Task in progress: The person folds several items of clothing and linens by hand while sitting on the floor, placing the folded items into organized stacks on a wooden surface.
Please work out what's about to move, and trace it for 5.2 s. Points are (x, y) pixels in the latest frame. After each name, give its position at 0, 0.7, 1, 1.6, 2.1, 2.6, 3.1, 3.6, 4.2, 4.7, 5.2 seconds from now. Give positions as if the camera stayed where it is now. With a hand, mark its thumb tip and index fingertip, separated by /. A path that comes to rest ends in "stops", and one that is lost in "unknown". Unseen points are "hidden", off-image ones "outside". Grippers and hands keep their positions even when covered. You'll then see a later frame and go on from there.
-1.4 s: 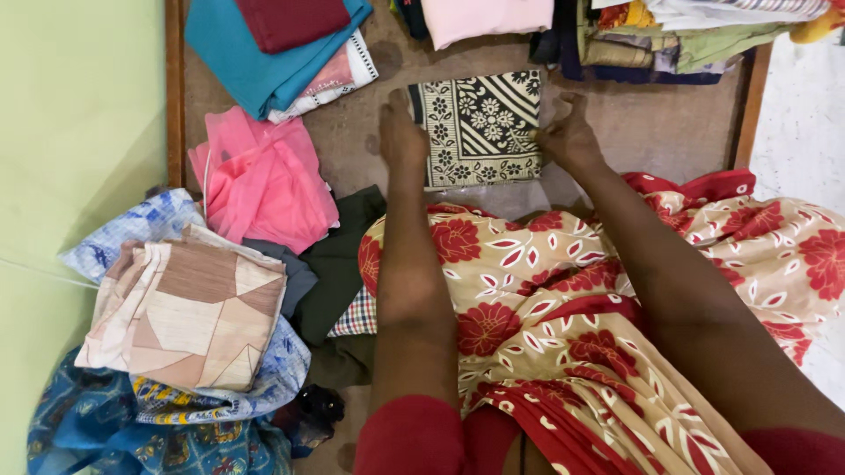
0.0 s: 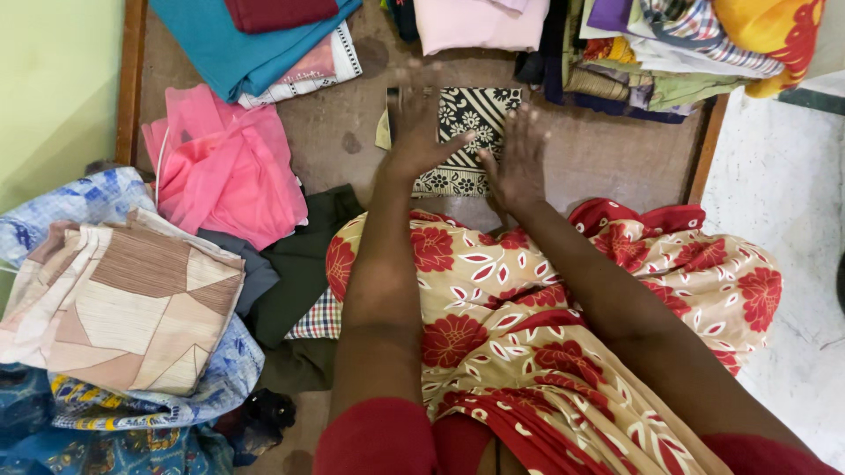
black and cream floral patterned cloth: (457, 140) (457, 140) (457, 140) (457, 140) (457, 140) (457, 140) (451, 123) (414, 4) outside stops
left hand: (474, 142)/(432, 78) (455, 158)/(420, 85) (435, 124)/(380, 70) (475, 153)/(444, 100) (427, 176)/(415, 99) (421, 123)/(372, 52) (399, 106)/(371, 75) (401, 103)/(381, 82) (423, 105)/(386, 83) (422, 112)/(391, 88) (428, 122)/(394, 90)
right hand: (481, 150)/(514, 112) (476, 125)/(501, 84) (474, 138)/(504, 101) (458, 142)/(462, 102) (472, 131)/(489, 92) (492, 159)/(518, 119) (508, 134)/(501, 126) outside (386, 66)/(371, 50) (506, 31)/(501, 4) (653, 14)/outside

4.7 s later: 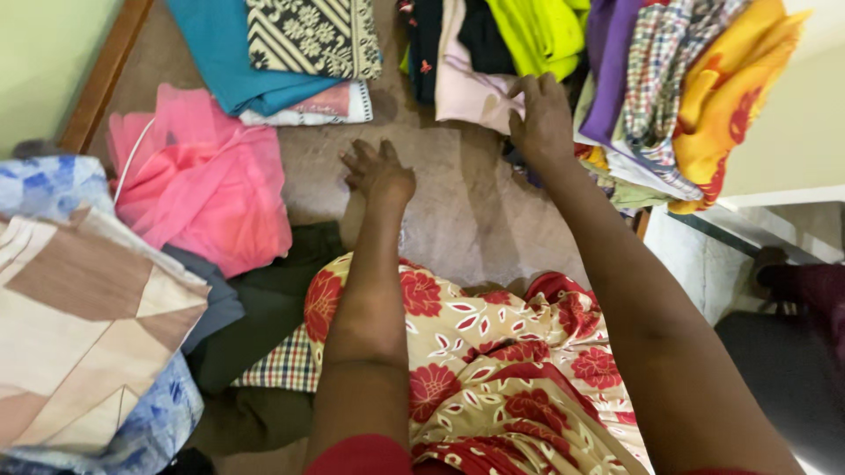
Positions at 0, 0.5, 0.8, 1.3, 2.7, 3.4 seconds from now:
yellow cloth with red flower print: (726, 100) (726, 100) (744, 108) (748, 100) (451, 214) (447, 225)
left hand: (411, 168)/(381, 139) (414, 178)/(385, 142) (410, 181)/(382, 143) (409, 188)/(380, 144) (372, 154)/(361, 139) (377, 207)/(373, 179)
right hand: (511, 119)/(512, 97) (645, 143)/(654, 120) (704, 170)/(764, 133) (692, 132)/(710, 108) (387, 250)/(389, 215) (454, 250)/(479, 224)

